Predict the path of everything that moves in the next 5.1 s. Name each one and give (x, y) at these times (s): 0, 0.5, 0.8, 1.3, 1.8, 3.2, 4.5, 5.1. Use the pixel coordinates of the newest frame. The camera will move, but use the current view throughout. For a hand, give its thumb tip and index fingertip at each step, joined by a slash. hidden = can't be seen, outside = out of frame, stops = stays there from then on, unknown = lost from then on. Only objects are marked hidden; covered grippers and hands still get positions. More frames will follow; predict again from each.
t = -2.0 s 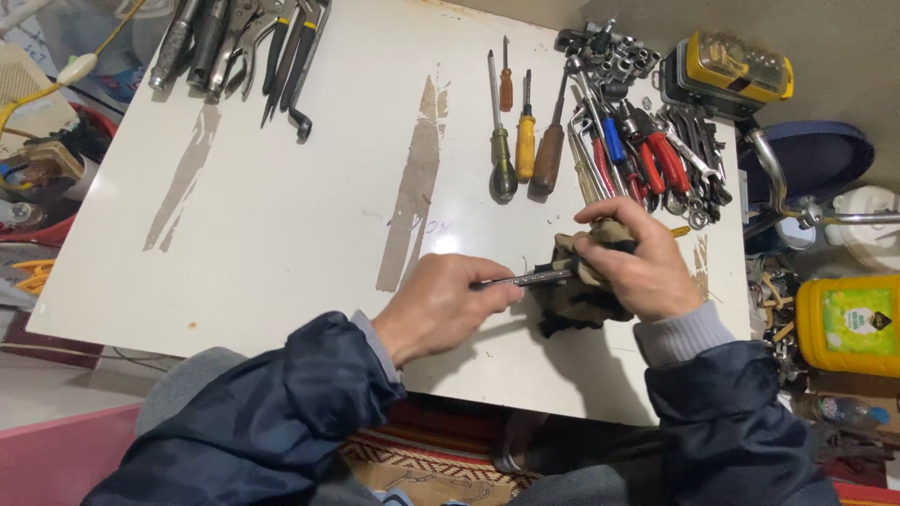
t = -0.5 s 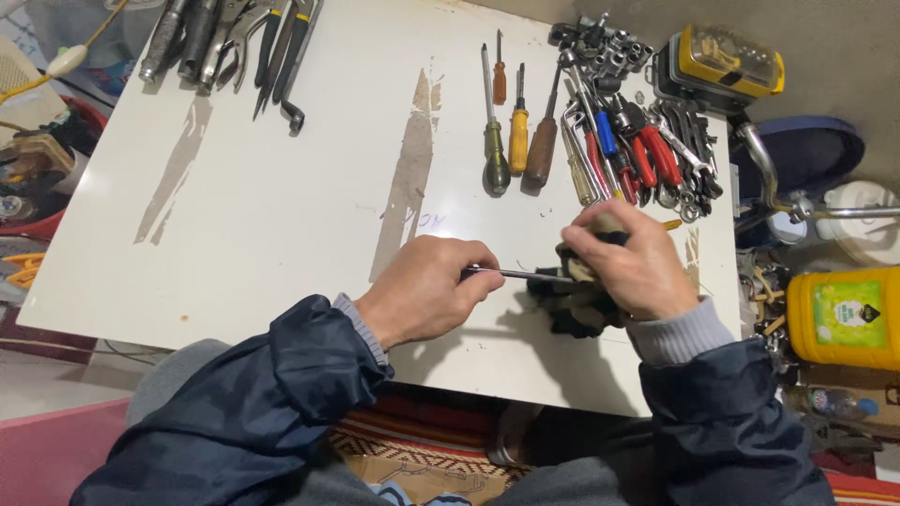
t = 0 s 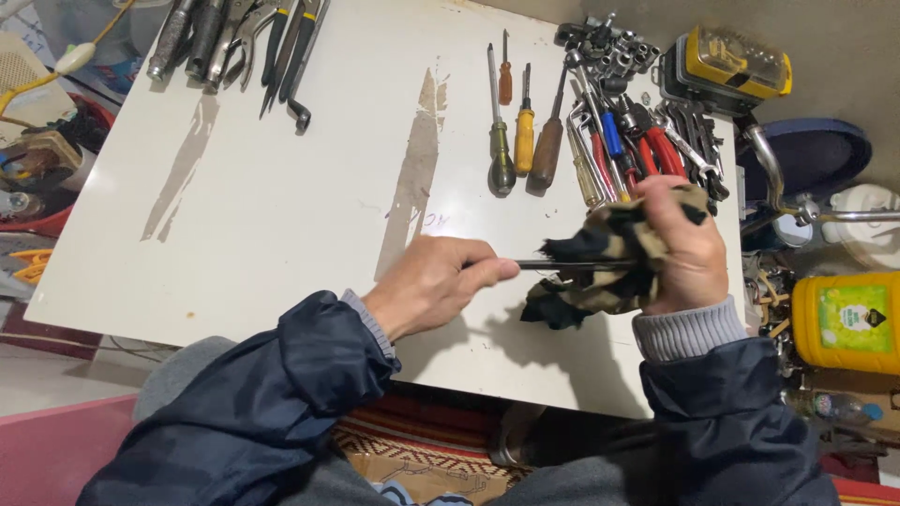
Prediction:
metal offset ring wrench: (551, 264) (542, 245) (550, 237) (543, 243) (561, 211) (554, 235) (525, 233) (542, 263)
black and tan rag: (607, 264) (579, 225) (543, 242) (566, 235) (527, 251) (583, 239) (617, 227) (581, 276)
left hand: (512, 265)/(500, 288) (516, 245)/(521, 283) (516, 250)/(515, 286) (509, 248)/(511, 278) (502, 238)/(497, 264) (528, 263)/(531, 257) (511, 255)/(481, 287) (522, 292)/(501, 306)
right hand: (649, 180)/(641, 183) (673, 191)/(593, 152) (565, 212)/(547, 209) (607, 184)/(585, 179) (539, 218)/(537, 226) (612, 177)/(605, 184) (672, 176)/(670, 175) (591, 199)/(605, 197)

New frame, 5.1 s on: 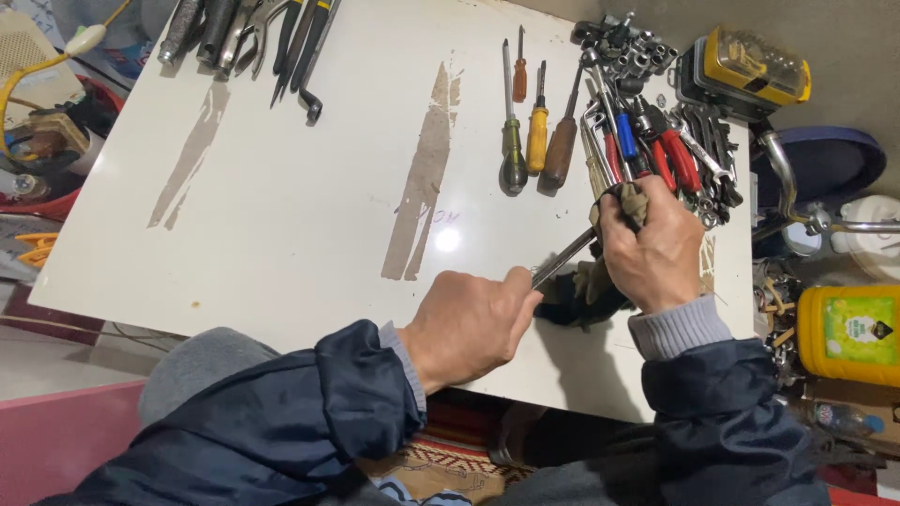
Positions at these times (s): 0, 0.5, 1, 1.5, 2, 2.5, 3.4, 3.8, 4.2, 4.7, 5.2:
metal offset ring wrench: (554, 264) (539, 245) (541, 250) (555, 257) (552, 260) (552, 263) (550, 268) (559, 262) (548, 268) (555, 259) (552, 258)
black and tan rag: (591, 278) (587, 272) (595, 265) (623, 249) (609, 252) (599, 259) (592, 277) (631, 258) (588, 284) (629, 259) (611, 255)
left hand: (533, 293)/(510, 307) (517, 257)/(508, 276) (537, 264)/(535, 268) (529, 265)/(548, 277) (531, 269)/(543, 279) (534, 269)/(541, 282) (533, 272)/(536, 285) (536, 264)/(550, 288) (529, 268)/(528, 291) (535, 260)/(546, 268) (528, 268)/(529, 265)
right hand: (604, 201)/(618, 200) (598, 226)/(604, 194) (597, 206)/(640, 190) (655, 185)/(645, 183) (617, 198)/(632, 192) (611, 192)/(634, 200) (591, 210)/(609, 208) (674, 198)/(670, 211) (593, 219)/(607, 219) (690, 190)/(670, 204) (641, 186)/(643, 196)

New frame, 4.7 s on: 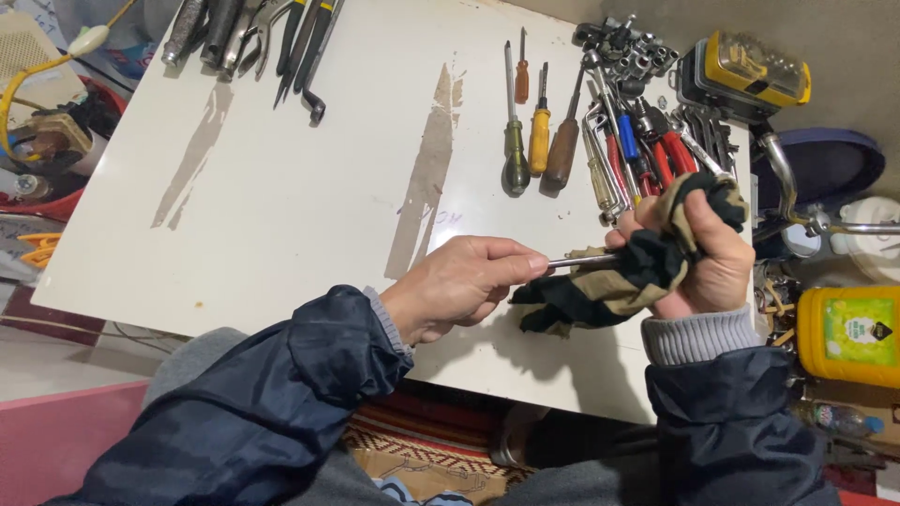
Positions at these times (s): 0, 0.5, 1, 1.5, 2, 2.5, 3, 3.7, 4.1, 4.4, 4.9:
metal offset ring wrench: (560, 263) (556, 262) (560, 250) (558, 261) (537, 217) (534, 216) (545, 261) (547, 258) (555, 265) (549, 268) (548, 269)
black and tan rag: (636, 264) (616, 260) (632, 251) (614, 249) (542, 278) (565, 259) (633, 193) (665, 205) (611, 240) (599, 242) (606, 267)
left hand: (539, 264)/(550, 272) (532, 272)/(533, 269) (529, 252)/(525, 272) (545, 261)/(544, 293) (525, 229)/(530, 264) (521, 230)/(526, 264) (537, 262)/(536, 296) (538, 259)/(534, 296) (548, 273)/(544, 312) (549, 283)/(550, 312) (538, 292)/(529, 324)
right hand: (694, 195)/(675, 208) (645, 190)/(648, 200) (718, 174)/(671, 167) (640, 191)/(665, 156) (547, 250)/(613, 200) (591, 257)/(601, 250) (621, 229)/(651, 200) (684, 204)/(723, 170) (629, 211)/(663, 175) (612, 210)/(645, 178) (629, 206)/(638, 201)

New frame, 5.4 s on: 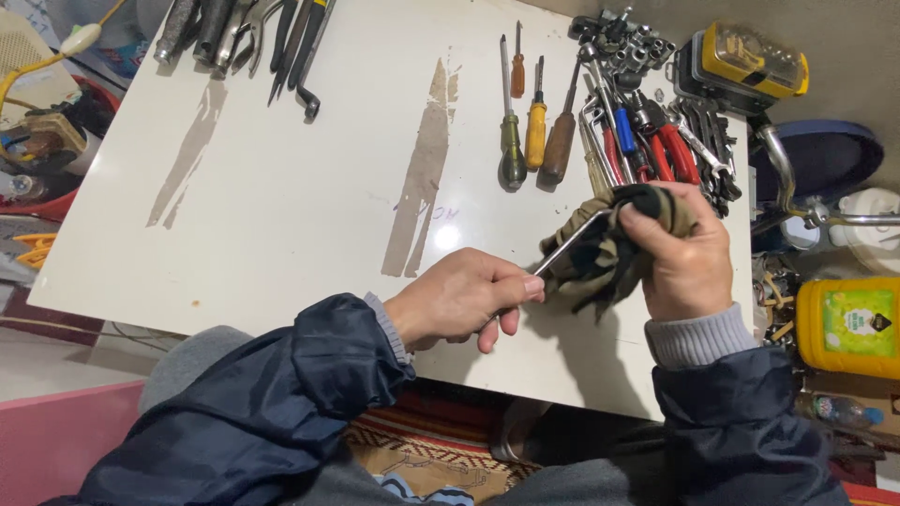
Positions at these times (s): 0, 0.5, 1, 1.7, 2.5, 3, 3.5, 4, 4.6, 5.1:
metal offset ring wrench: (543, 266) (505, 218) (492, 207) (472, 174) (487, 177) (512, 243) (519, 260) (518, 259) (525, 251) (536, 243)
black and tan rag: (607, 245) (588, 244) (551, 263) (510, 273) (547, 248) (589, 195) (566, 199) (554, 223) (581, 226) (568, 202)
left hand: (536, 282)/(539, 305) (526, 237)/(519, 255) (525, 249)/(505, 234) (509, 205)/(502, 210) (514, 194)/(512, 224) (509, 263)/(501, 287) (512, 278)/(496, 307) (514, 270)/(504, 295) (521, 272)/(522, 292) (529, 251)/(547, 266)
right hand: (613, 207)/(640, 184) (622, 196)/(615, 184) (569, 246)/(568, 193) (546, 272)/(551, 221) (583, 215)/(575, 197) (640, 188)/(621, 174) (580, 203)/(584, 182) (583, 203)/(582, 182) (619, 182)/(622, 177) (601, 196)/(611, 156)

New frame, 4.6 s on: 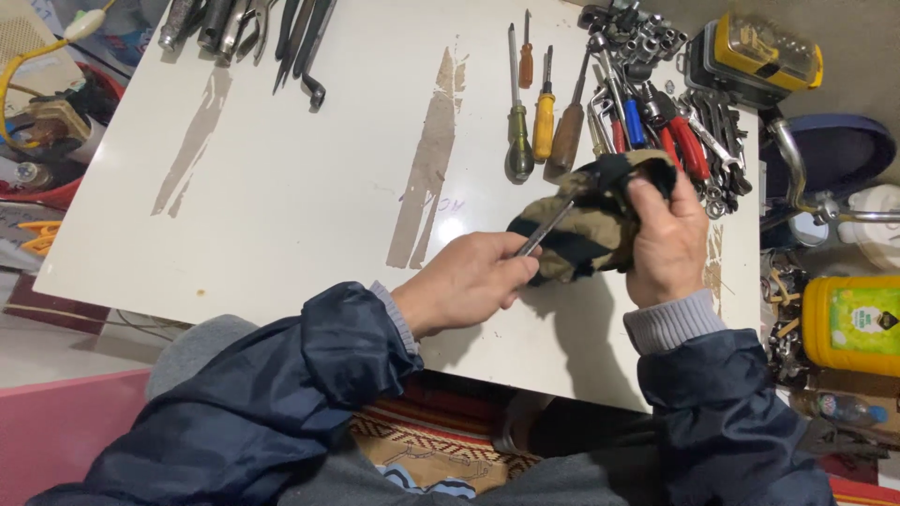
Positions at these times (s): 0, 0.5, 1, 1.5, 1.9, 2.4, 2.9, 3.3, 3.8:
black and tan rag: (591, 218) (577, 194) (575, 208) (562, 229) (567, 239) (567, 228) (566, 232) (591, 200) (596, 189)
left hand: (527, 264)/(528, 285) (537, 243)/(554, 258) (536, 253)/(554, 268) (541, 259)/(536, 291) (527, 270)/(517, 281) (522, 257)/(511, 287) (531, 269)/(522, 282) (541, 264)/(546, 249) (532, 256)/(539, 247)
right hand: (628, 174)/(632, 169) (611, 188)/(621, 148) (603, 189)/(612, 163) (597, 193)/(606, 185) (605, 199)/(603, 183) (613, 201)/(607, 179) (615, 198)/(611, 176) (634, 190)/(665, 150) (575, 200)/(611, 167)

